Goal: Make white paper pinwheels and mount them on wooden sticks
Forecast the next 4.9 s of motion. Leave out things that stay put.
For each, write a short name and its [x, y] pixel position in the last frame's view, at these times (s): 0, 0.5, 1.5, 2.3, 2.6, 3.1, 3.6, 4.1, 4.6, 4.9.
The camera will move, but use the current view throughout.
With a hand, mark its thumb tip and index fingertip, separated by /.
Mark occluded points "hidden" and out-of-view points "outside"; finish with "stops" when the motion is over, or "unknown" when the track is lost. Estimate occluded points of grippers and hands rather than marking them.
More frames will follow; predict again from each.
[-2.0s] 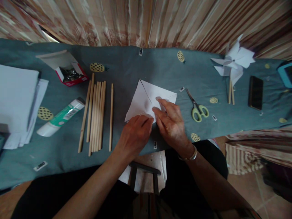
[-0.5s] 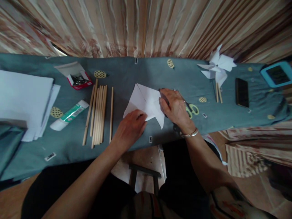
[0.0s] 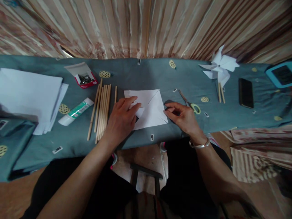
left hand: [134, 113]/[141, 108] [147, 127]/[146, 128] [146, 130]/[145, 132] [148, 131]/[151, 127] [148, 130]/[150, 128] [148, 130]/[150, 128] [148, 130]/[150, 128] [148, 131]/[150, 128] [149, 131]/[148, 131] [149, 130]/[149, 128]
right hand: [165, 112]/[164, 107] [168, 111]/[165, 107] [159, 122]/[159, 121] [152, 116]/[152, 117] [152, 116]/[152, 117] [152, 115]/[152, 116] [152, 116]/[149, 116] [151, 117]/[144, 114] [149, 122]/[139, 111] [161, 112]/[150, 103]

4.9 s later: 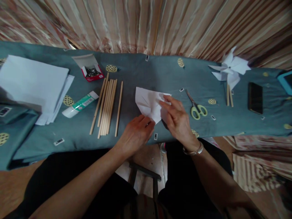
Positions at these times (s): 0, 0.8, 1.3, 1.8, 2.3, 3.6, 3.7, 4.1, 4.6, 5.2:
left hand: [153, 128]/[153, 127] [135, 112]/[143, 110] [155, 122]/[153, 124] [152, 129]/[150, 129] [151, 130]/[150, 131] [150, 132]/[149, 133] stops
right hand: [167, 111]/[157, 100] [174, 108]/[170, 102] [176, 110]/[170, 104] [173, 125]/[169, 118] [170, 121]/[167, 120] [156, 113]/[155, 114] [156, 113]/[155, 115] [155, 113]/[155, 115] [155, 113]/[155, 113] [155, 114]/[152, 113]

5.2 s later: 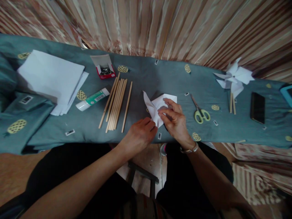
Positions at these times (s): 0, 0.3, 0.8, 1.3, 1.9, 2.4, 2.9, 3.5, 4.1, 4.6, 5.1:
white paper pinwheel: [158, 111] [158, 111] [157, 111] [157, 111] [160, 109] [159, 111] [159, 111] [158, 111] [163, 115] stops
left hand: [154, 132]/[153, 132] [155, 132]/[153, 133] [155, 128]/[155, 128] [158, 130]/[158, 131] [156, 127]/[162, 120] [152, 127]/[158, 119] [149, 125]/[156, 115] [169, 138]/[174, 134] [166, 138]/[169, 131] [166, 135]/[165, 134] [165, 133]/[165, 134]
right hand: [161, 114]/[158, 113] [165, 119]/[155, 111] [165, 121]/[155, 110] [164, 121]/[154, 110] [167, 122]/[157, 110] [175, 106]/[172, 94] [183, 110]/[182, 104] [178, 104]/[177, 94] [183, 124]/[183, 117] [187, 124]/[182, 120] [184, 132]/[179, 127]

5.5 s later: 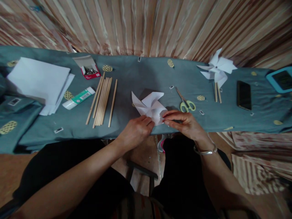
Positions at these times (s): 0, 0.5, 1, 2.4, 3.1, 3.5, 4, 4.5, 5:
left hand: [150, 126]/[150, 129] [154, 130]/[159, 127] [153, 130]/[157, 126] [151, 130]/[152, 128] [150, 129]/[152, 127] [150, 130]/[152, 128] [143, 127]/[145, 123] [142, 119]/[151, 106] [146, 116]/[154, 99]
right hand: [164, 123]/[162, 123] [160, 119]/[158, 120] [159, 115]/[157, 115] [151, 110]/[150, 111] [150, 110]/[152, 109] [151, 110]/[149, 111] [156, 118]/[146, 112] [154, 117]/[146, 110] [156, 118]/[147, 109]

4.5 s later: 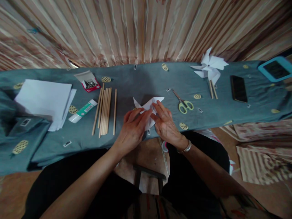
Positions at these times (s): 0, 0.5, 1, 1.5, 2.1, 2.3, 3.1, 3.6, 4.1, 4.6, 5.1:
left hand: [144, 124]/[152, 111] [148, 120]/[154, 105] [148, 120]/[154, 106] [148, 119]/[155, 106] [148, 119]/[155, 108] [148, 120]/[155, 108] [148, 120]/[155, 107] [148, 119]/[156, 106] [148, 121]/[155, 108] [148, 121]/[154, 109] [145, 117]/[146, 105]

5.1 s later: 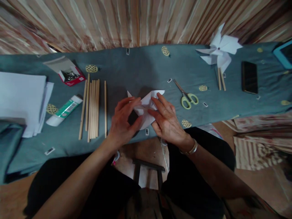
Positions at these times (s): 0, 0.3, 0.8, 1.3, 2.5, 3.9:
white paper pinwheel: [147, 109] [147, 110] [147, 109] [150, 111] [138, 111] [127, 105]
left hand: [142, 116]/[143, 102] [128, 114]/[119, 95] [139, 117]/[139, 105] [146, 115]/[141, 104] [144, 116]/[140, 110] [128, 107]/[123, 101]
right hand: [154, 120]/[146, 113] [155, 119]/[147, 114] [155, 117]/[147, 113] [155, 118]/[149, 114] [151, 129]/[139, 114] [163, 94]/[159, 86]

